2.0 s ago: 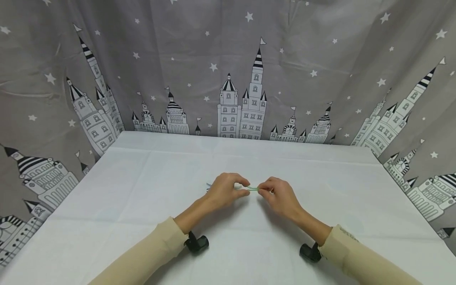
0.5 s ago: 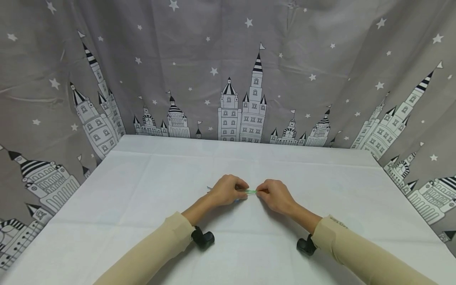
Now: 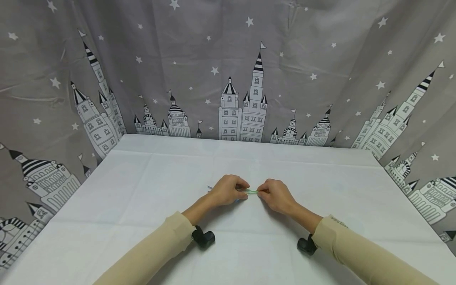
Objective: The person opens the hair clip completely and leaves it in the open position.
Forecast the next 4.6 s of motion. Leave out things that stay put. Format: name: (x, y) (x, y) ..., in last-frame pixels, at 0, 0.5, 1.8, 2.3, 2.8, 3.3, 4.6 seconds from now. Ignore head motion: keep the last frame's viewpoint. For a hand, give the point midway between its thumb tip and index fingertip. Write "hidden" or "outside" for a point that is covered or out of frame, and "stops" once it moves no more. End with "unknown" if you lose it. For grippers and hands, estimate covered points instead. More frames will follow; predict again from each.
left hand: (240, 191) (240, 192) (242, 189) (254, 187) (262, 186) (263, 190) (261, 192)
right hand: (249, 192) (249, 194) (254, 190) (267, 190) (271, 195) stops

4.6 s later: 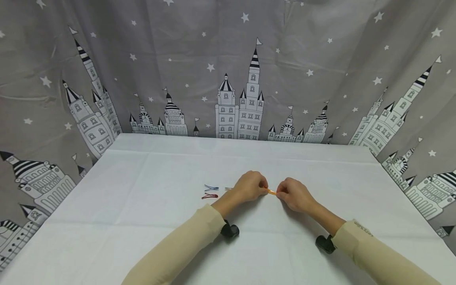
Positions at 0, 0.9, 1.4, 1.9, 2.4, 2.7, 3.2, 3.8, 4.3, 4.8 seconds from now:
orange hair clip: (272, 192) (272, 191) (272, 191) (270, 188) (262, 193) (257, 199) (251, 204) (253, 210) stops
left hand: (259, 190) (259, 190) (258, 191) (257, 188) (250, 194) (244, 201) (239, 206) (241, 211) stops
right hand: (269, 195) (268, 193) (269, 194) (267, 192) (258, 197) (253, 202) (244, 208) (246, 213) stops

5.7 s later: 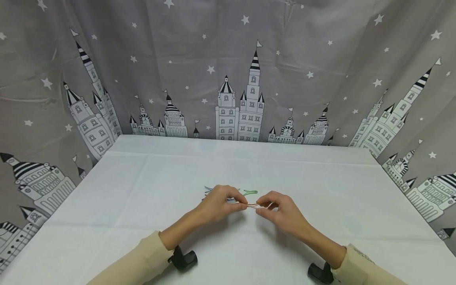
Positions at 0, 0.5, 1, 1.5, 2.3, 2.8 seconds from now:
orange hair clip: (253, 205) (252, 199) (250, 196) (248, 199) stops
left hand: (238, 206) (238, 199) stops
right hand: (247, 208) (247, 200) (246, 197) (244, 199) (246, 201) (247, 202)

